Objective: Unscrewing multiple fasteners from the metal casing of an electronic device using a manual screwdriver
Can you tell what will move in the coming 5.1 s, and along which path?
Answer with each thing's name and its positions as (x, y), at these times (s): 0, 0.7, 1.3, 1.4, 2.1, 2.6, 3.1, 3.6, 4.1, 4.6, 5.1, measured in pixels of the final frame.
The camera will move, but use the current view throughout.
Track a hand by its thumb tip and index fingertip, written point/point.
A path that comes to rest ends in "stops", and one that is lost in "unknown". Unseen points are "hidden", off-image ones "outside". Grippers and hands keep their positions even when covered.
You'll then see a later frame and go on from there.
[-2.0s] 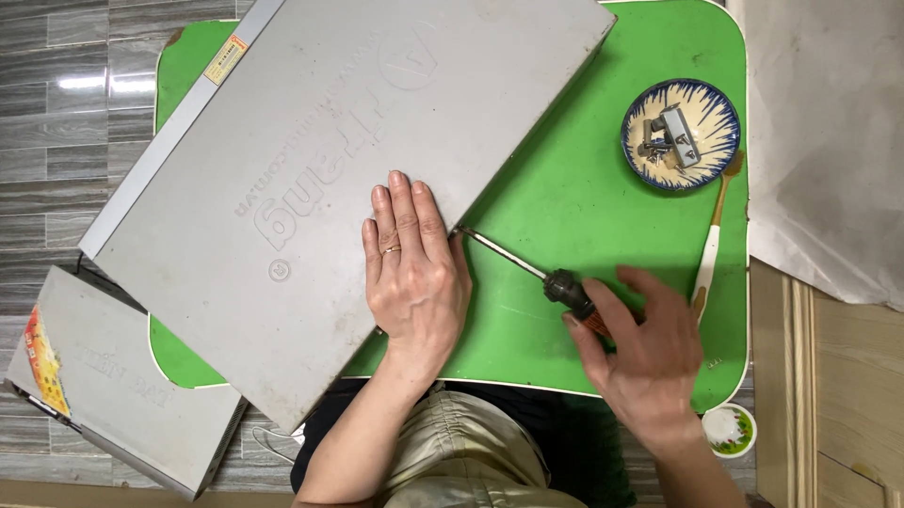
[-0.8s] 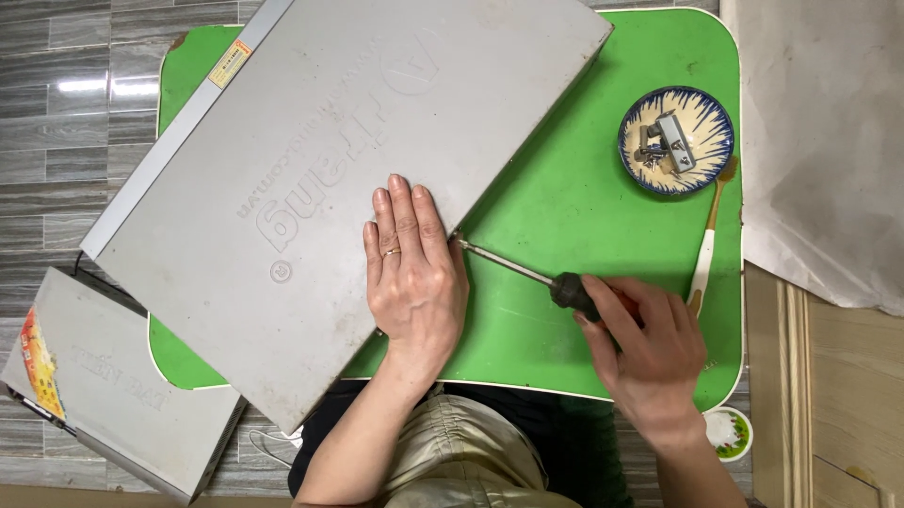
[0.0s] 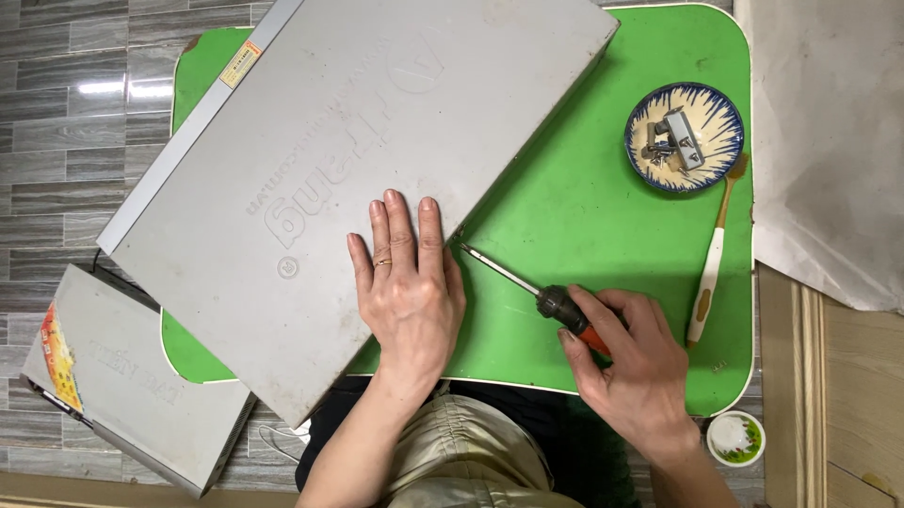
screwdriver with orange and black handle: (552, 301) (550, 299) (545, 307) (541, 314) (541, 312) (544, 302) (550, 298) (575, 305) (551, 326) (540, 354) (517, 365)
left hand: (434, 248)/(427, 199) (430, 246)/(426, 200) (432, 244)/(425, 200) (432, 244)/(426, 201) (430, 245)/(424, 202) (431, 244)/(425, 202) (429, 245)/(422, 204) (418, 295)/(383, 236) (409, 313)/(383, 241) (371, 354)/(359, 270) (383, 335)/(369, 253)
right hand: (570, 324)/(575, 292) (567, 323)/(572, 290) (567, 351)/(578, 307) (561, 362)/(579, 312) (587, 350)/(590, 316) (555, 336)/(587, 307) (586, 320)/(591, 309) (582, 337)/(620, 311) (571, 362)/(587, 325) (569, 398)/(575, 355) (543, 397)/(538, 363)

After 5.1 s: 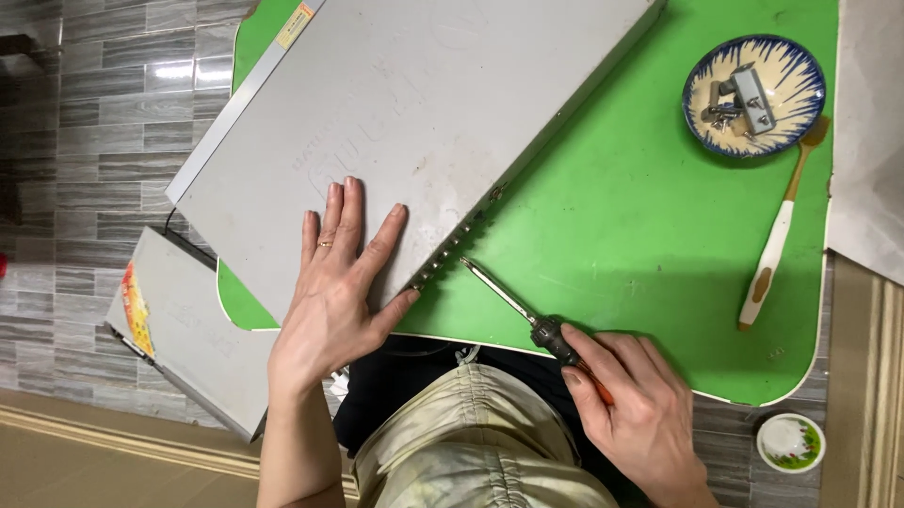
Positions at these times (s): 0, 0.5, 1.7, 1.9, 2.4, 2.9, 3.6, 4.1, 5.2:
screwdriver with orange and black handle: (545, 330) (529, 334) (518, 335) (516, 336) (515, 338) (526, 320) stops
right hand: (571, 364)/(567, 329) (552, 371)/(551, 334) (529, 373)/(541, 340) (518, 375)/(541, 344) (510, 376)/(545, 345) (535, 349)/(554, 325) (525, 340)/(537, 319) (545, 365)/(587, 323) (534, 375)/(578, 326)

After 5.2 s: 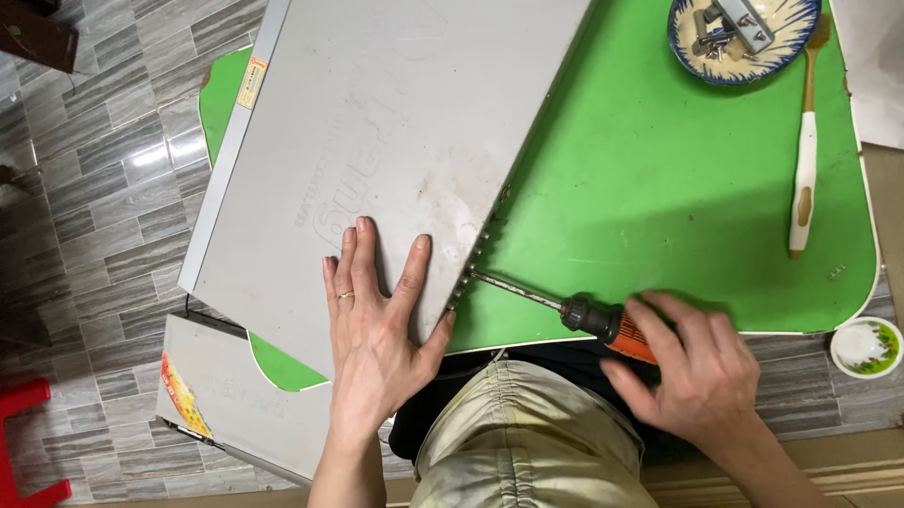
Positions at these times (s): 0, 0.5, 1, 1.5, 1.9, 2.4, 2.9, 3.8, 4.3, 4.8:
screwdriver with orange and black handle: (576, 312) (577, 315) (576, 316) (577, 319) (576, 327) (578, 321) (578, 317) (580, 307) (587, 291) (588, 318)
right hand: (602, 362)/(632, 301) (605, 335)/(643, 312) (620, 334)/(633, 329) (609, 356)/(637, 323) (595, 358)/(629, 331) (597, 345)/(618, 309) (597, 335)/(609, 319) (597, 321)/(598, 290) (603, 298)/(605, 282) (603, 330)/(602, 298)

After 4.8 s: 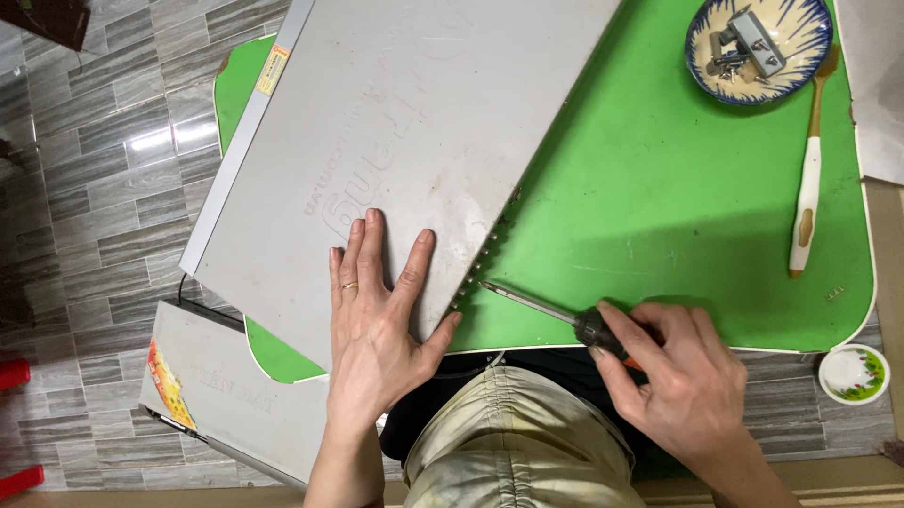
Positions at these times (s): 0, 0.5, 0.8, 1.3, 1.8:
right hand: (601, 338)/(602, 306) (592, 332)/(595, 301) stops

